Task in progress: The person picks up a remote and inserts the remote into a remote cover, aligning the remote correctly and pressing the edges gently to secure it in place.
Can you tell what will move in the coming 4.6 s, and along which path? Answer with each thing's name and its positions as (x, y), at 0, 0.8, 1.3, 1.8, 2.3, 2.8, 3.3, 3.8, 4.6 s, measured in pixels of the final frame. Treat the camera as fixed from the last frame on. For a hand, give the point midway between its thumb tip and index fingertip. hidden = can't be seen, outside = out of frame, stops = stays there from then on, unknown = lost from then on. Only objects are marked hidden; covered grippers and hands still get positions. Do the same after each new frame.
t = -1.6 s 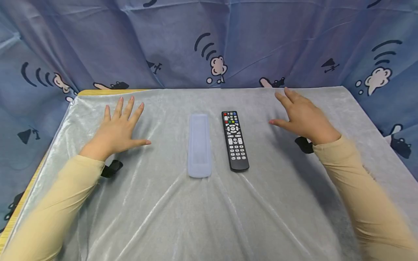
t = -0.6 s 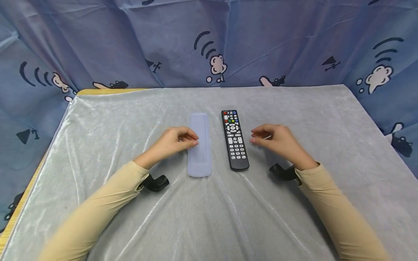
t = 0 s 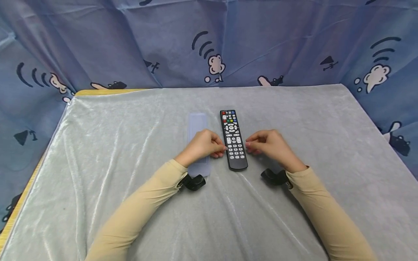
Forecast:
left hand: (232, 149) (234, 151) (236, 152) (239, 152) (242, 151) (243, 151) (243, 151) (241, 153) (238, 150)
right hand: (253, 144) (250, 148) (251, 147) (251, 144) (247, 145) (244, 146) (246, 148) stops

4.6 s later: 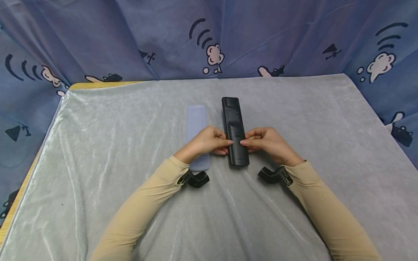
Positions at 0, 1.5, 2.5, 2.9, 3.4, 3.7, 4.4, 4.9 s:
left hand: (238, 144) (235, 147) (233, 142) (210, 139) (190, 143) (192, 146) (196, 146) (203, 150)
right hand: (249, 141) (248, 144) (248, 141) (235, 140) (215, 144) (214, 146) (213, 145) (214, 142)

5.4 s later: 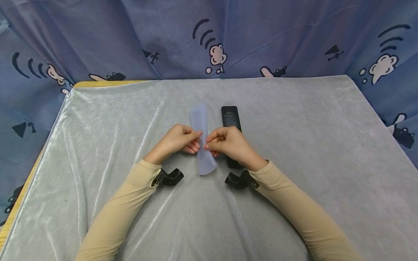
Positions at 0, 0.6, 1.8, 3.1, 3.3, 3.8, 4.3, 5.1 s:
translucent silicone remote cover: (203, 138) (198, 138) (203, 137) (199, 131) (199, 131) (200, 131) (199, 130) (195, 127)
left hand: (208, 138) (204, 138) (211, 136) (207, 130) (207, 130) (208, 130) (207, 129) (203, 126)
right hand: (212, 145) (217, 139) (220, 138) (247, 140) stops

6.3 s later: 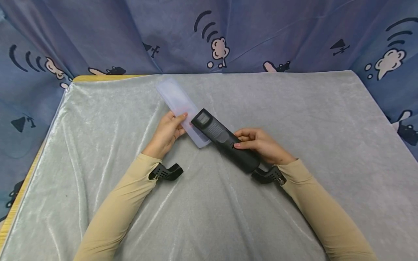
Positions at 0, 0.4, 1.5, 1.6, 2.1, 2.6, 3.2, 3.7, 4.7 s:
translucent silicone remote cover: (185, 112) (183, 110) (182, 106) (182, 105) (181, 104) (182, 104) (180, 102) (178, 102) (181, 98)
left hand: (194, 113) (193, 111) (195, 109) (195, 109) (195, 108) (196, 108) (193, 107) (192, 106) (203, 114)

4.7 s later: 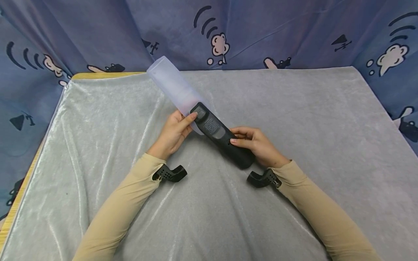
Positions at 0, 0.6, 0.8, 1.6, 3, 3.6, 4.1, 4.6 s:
translucent silicone remote cover: (180, 96) (183, 98) (184, 99) (187, 101) (183, 104) stops
left hand: (203, 112) (207, 114) (208, 114) (211, 116) (201, 107) stops

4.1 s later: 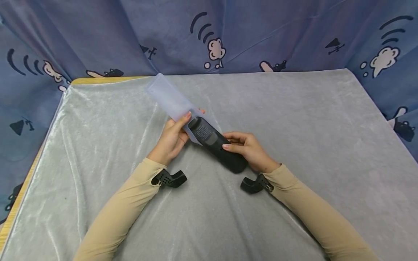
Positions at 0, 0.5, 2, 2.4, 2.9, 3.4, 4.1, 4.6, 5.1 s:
black remote control: (215, 142) (214, 141) (214, 139) (213, 139) (210, 137) stops

